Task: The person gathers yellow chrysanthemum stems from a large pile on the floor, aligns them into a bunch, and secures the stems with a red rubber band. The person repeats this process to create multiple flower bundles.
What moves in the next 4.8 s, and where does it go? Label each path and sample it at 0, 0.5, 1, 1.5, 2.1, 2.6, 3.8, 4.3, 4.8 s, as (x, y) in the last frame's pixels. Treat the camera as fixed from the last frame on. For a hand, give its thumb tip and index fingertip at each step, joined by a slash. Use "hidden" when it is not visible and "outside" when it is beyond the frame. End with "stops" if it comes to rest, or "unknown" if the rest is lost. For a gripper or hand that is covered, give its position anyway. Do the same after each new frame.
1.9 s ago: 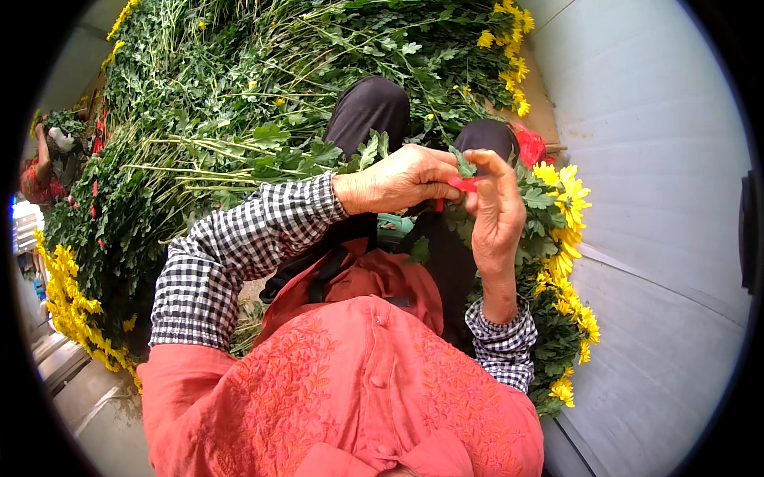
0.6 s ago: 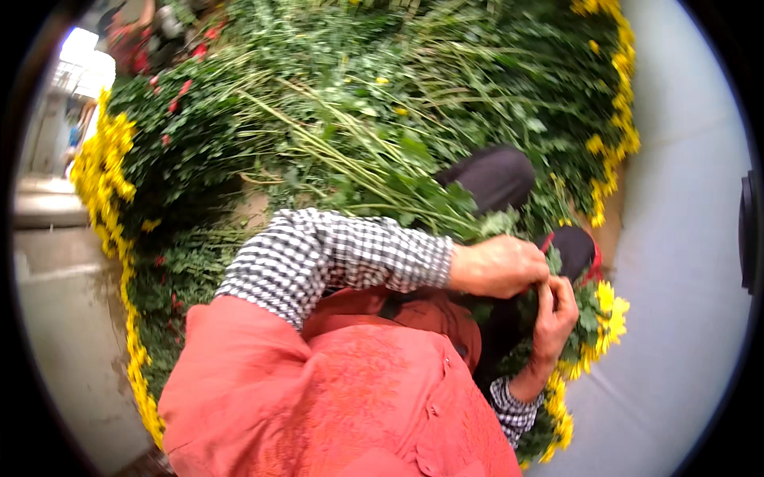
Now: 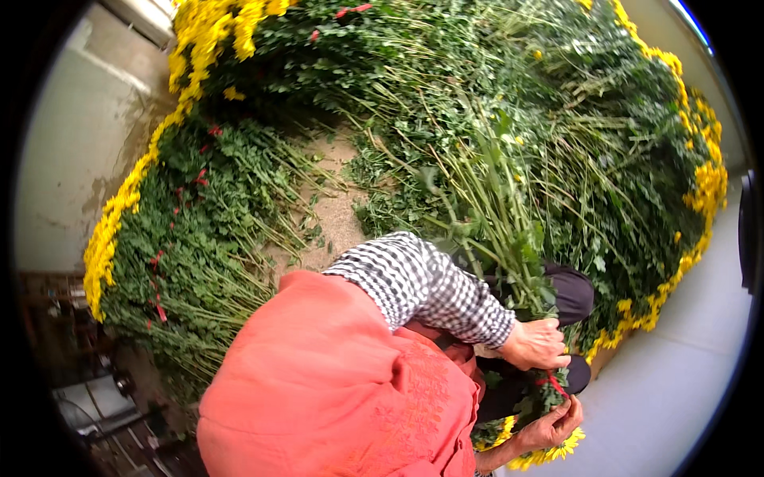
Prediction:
tied bundle of yellow chrysanthemums: (528, 304) (222, 100) hidden hidden hidden hidden hidden hidden hidden
red tie band: (555, 384) (227, 111) hidden hidden hidden hidden hidden hidden hidden
small bunch of yellow chrysanthemums: hidden hidden hidden (553, 321) (532, 316) (542, 318) (574, 307) (585, 320) (595, 339)
left hand: (530, 366)/(555, 360) (245, 115)/(237, 111) (258, 104)/(254, 105) (575, 281)/(583, 277) (520, 309)/(527, 310) (526, 312)/(542, 299) (563, 277)/(569, 278) (574, 295)/(581, 294) (583, 301)/(587, 300)
right hand: (570, 403)/(574, 399) (586, 325)/(589, 314) (542, 318)/(543, 314) (481, 331)/(474, 329) (522, 341)/(514, 334) (517, 341)/(508, 335) (504, 322)/(486, 332) (572, 346)/(569, 336) (592, 342)/(592, 344)

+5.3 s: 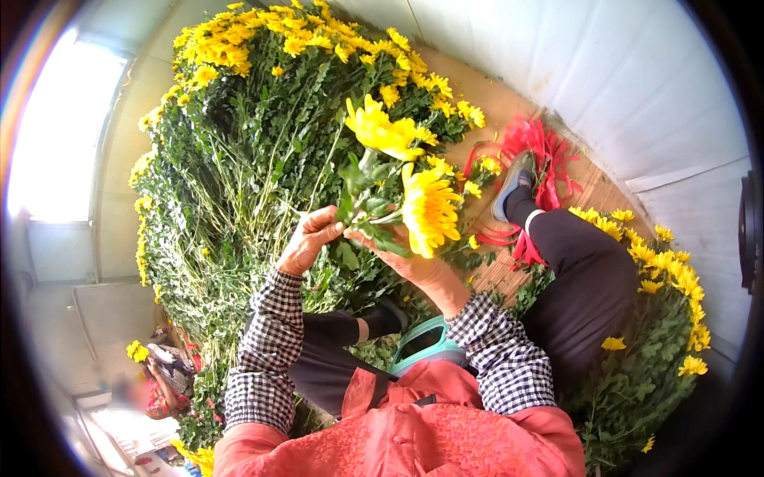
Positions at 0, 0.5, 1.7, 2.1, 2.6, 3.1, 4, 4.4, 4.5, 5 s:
small bunch of yellow chrysanthemums: (370, 209) (376, 253) (492, 244) (413, 271) (448, 250) (468, 228) (496, 237) (503, 260) (516, 272) (442, 253)
yellow chrysanthemum stem: hidden hidden (360, 187) (360, 187) (375, 154) (416, 189) (429, 244) hidden hidden hidden
left hand: (345, 229)/(353, 217) (353, 249)/(364, 246) (380, 283)/(392, 260) (327, 301)/(344, 279) (377, 162)/(376, 154) (366, 213)/(373, 196) (379, 257)/(402, 242) (397, 307)/(403, 282) (407, 317)/(406, 292) (388, 240)/(396, 224)
right hand: (356, 241)/(365, 221) (369, 259)/(362, 234) (631, 207)/(611, 194) (465, 235)/(445, 244) (495, 219)/(475, 222) (514, 198)/(488, 180) (470, 270)/(484, 239) (536, 249)/(523, 238) (581, 246)/(573, 233) (459, 256)/(462, 238)

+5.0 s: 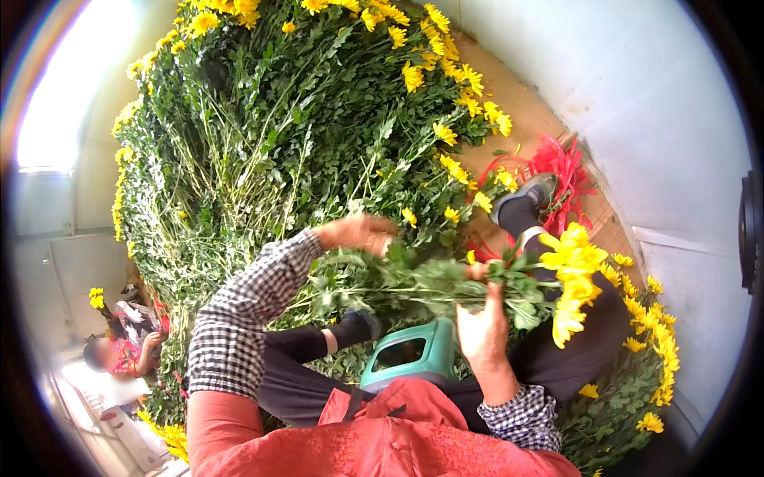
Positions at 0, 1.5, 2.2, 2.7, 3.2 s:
small bunch of yellow chrysanthemums: (448, 284) (454, 283) (462, 283) (480, 267) (492, 256)
leafy yellow chrysanthemum stem: hidden (379, 172) (387, 152) (450, 188) (464, 243)
left hand: (386, 248)/(395, 226) (349, 205)/(363, 209) (377, 168)/(375, 156) (410, 218)/(418, 205) (410, 279)/(432, 257)
right hand: (465, 292)/(472, 271) (460, 289)/(482, 257) (486, 281)/(492, 263) (483, 284)/(503, 248) (483, 282)/(514, 253)

